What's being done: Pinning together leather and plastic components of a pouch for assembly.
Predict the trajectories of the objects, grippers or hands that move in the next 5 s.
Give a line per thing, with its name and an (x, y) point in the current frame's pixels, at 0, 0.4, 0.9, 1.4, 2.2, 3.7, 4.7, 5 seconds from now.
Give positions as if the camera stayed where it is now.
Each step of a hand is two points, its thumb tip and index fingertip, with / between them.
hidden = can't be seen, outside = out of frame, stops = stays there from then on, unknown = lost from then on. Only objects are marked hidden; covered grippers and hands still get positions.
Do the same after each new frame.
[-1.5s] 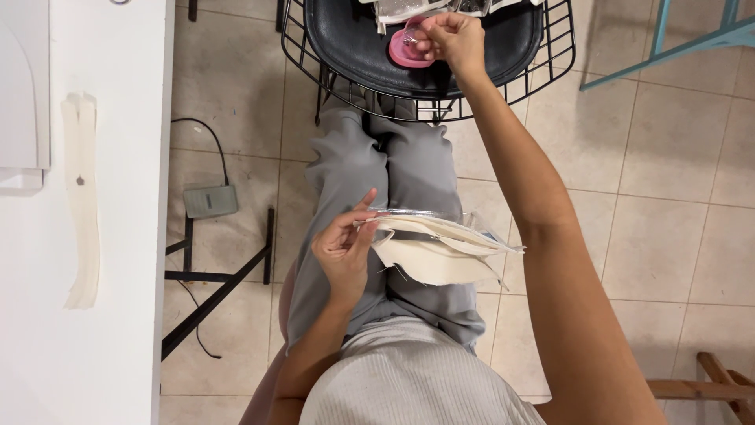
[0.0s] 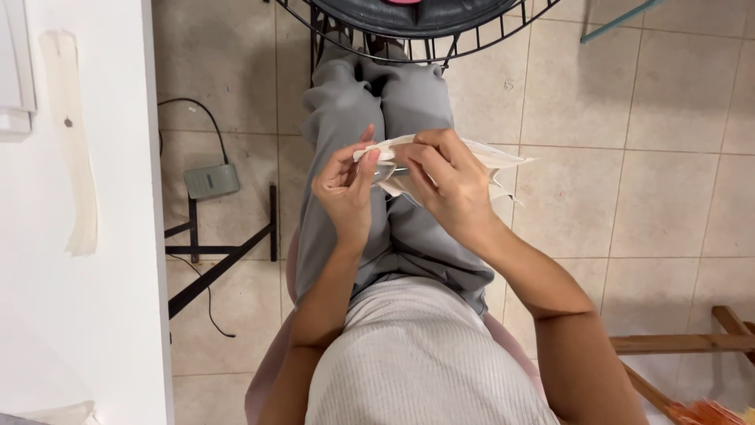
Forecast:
cream leather and clear plastic zipper pouch: (442, 168) (444, 168) (446, 161) (447, 155) (421, 158) (425, 176) stops
left hand: (379, 149)/(374, 143) (379, 149)/(374, 142) (384, 151)/(380, 144) (386, 154)/(390, 149) (357, 146)/(367, 149) (409, 150)/(409, 144) (400, 154)/(398, 152) (395, 153)/(394, 149)
right hand: (410, 147)/(403, 153) (406, 147)/(400, 149) (406, 149)/(402, 149) (410, 147)/(404, 148) (422, 144)/(430, 141) (417, 143)/(420, 143) outside outside

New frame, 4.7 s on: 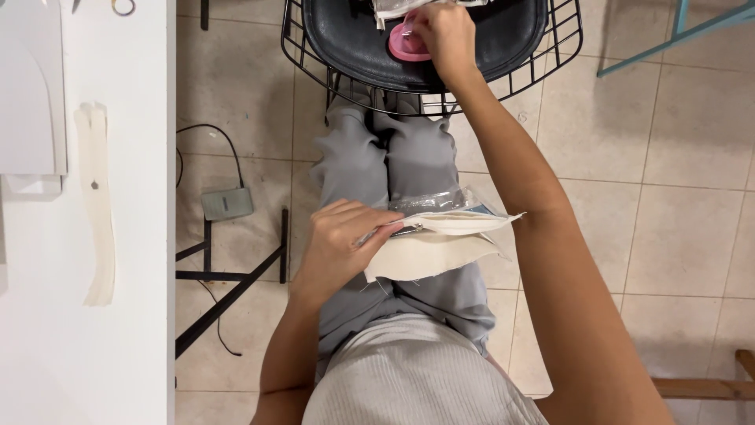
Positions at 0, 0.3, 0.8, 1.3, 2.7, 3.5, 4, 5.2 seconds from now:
cream leather and clear plastic zipper pouch: (431, 236) (429, 241) (421, 253) (428, 252) (431, 234) (425, 222) (427, 220) (426, 263)
left hand: (403, 224)/(401, 222) (398, 222)/(397, 218) (401, 220)/(405, 219) (402, 220)/(410, 222) (405, 227)/(404, 221) (404, 231)/(413, 231) (402, 227)/(412, 227) (398, 239)/(404, 239)
right hand: (417, 27)/(417, 25) (427, 26)/(430, 16) (419, 236)/(407, 233) (427, 227)/(416, 230) (427, 215)/(418, 217) (424, 220)/(431, 223) (418, 224)/(431, 231) (443, 250)/(445, 247)

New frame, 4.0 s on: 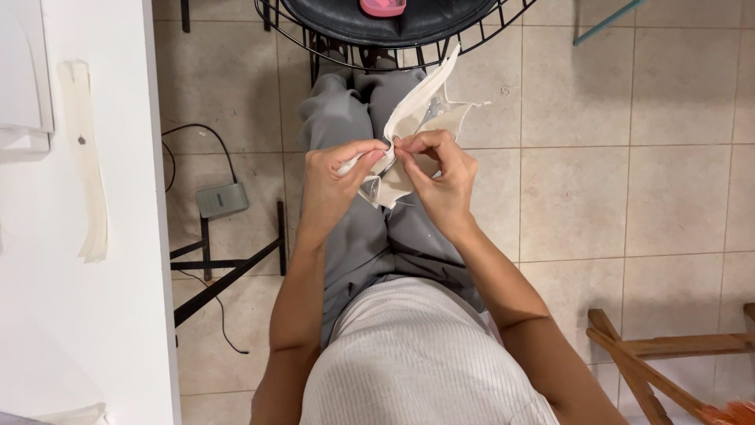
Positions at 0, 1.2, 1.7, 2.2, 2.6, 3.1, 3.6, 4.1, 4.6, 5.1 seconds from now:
cream leather and clear plastic zipper pouch: (403, 142) (407, 186) (410, 183) (407, 181) (407, 181) (399, 191) (384, 200) stops
left hand: (381, 151)/(389, 150) (379, 166)/(385, 168) (378, 165)/(386, 160) (402, 162)/(401, 161) (402, 157)/(402, 156) (401, 170)/(404, 169) (390, 172)/(390, 178) stops
right hand: (396, 150)/(408, 152) (421, 170)/(422, 164) (423, 159)/(431, 159) (428, 158)/(434, 155) (428, 154)/(436, 153) (416, 49)/(418, 49) outside/(387, 6) (386, 4)/outside outside/(376, 1) outside

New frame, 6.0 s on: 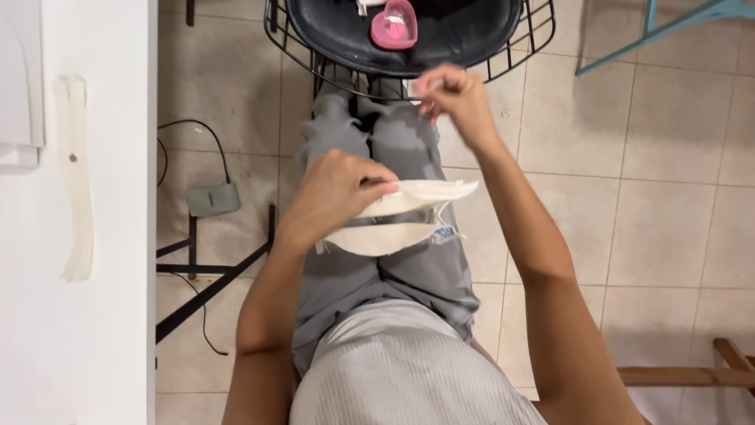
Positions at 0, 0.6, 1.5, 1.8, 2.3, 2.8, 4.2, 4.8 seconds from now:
cream leather and clear plastic zipper pouch: (392, 216) (392, 229) (401, 227) (400, 229) (404, 225) (403, 226) (411, 222) (410, 223)
left hand: (396, 187)/(397, 185) (395, 205)/(398, 200) (407, 206)/(412, 206) (410, 210)/(415, 202) (410, 208)/(423, 211) (412, 205)/(422, 207) (439, 192)/(435, 189) (442, 189)/(441, 188)
right hand: (415, 85)/(418, 85) (453, 164)/(449, 167) (432, 201)/(430, 209) (434, 205)/(430, 205) (433, 204)/(428, 202) (431, 203)/(428, 203) (445, 180)/(461, 173) (451, 176)/(469, 179)

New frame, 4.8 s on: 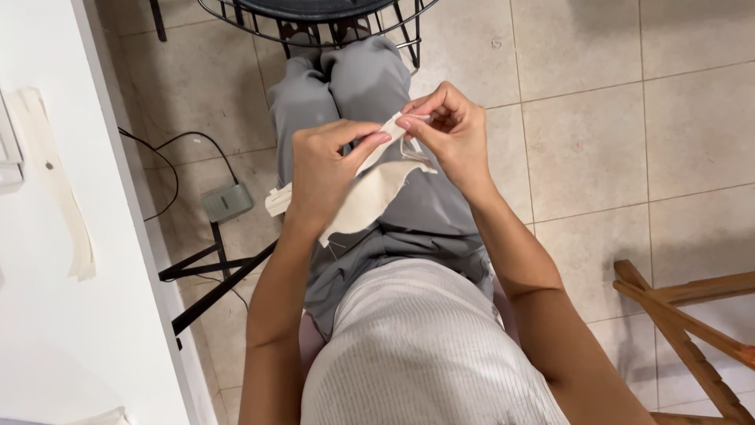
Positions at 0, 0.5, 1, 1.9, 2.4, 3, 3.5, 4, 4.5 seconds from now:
cream leather and clear plastic zipper pouch: (366, 179) (357, 198) (345, 186) (344, 187) (347, 188) (345, 188) (345, 189) (356, 194) (353, 195)
left hand: (389, 136)/(387, 135) (384, 159)/(386, 159) (377, 142)/(377, 151) (377, 142)/(379, 150) (378, 144)/(380, 151) (376, 142)/(380, 150) (374, 142)/(375, 143) (378, 142)/(384, 145) (377, 141)/(381, 143)
right hand: (397, 121)/(417, 121) outside outside outside outside outside (393, 65)/(402, 57) (390, 140)/(396, 131) (388, 131)/(397, 132)

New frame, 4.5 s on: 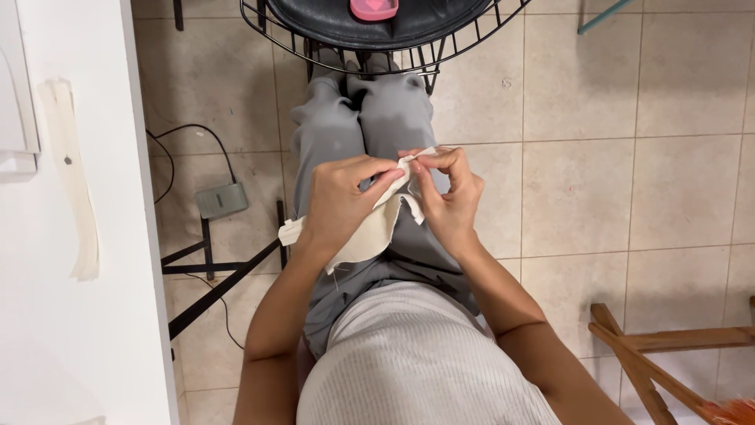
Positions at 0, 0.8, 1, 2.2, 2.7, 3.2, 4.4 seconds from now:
cream leather and clear plastic zipper pouch: (368, 218) (372, 213) (368, 213) (341, 144) (349, 166) (351, 177) (351, 181)
left hand: (398, 170)/(402, 172) (397, 172)/(409, 174) (393, 171)/(408, 169) (358, 171)/(331, 137) (296, 159)/(281, 124) (337, 196)/(330, 159) (326, 197)/(319, 197)
right hand: (410, 162)/(418, 163) (410, 160)/(417, 153) (405, 163)/(411, 156) (372, 178)/(376, 151) (387, 170)/(382, 168) (386, 166)/(384, 167) (385, 161)/(388, 159)

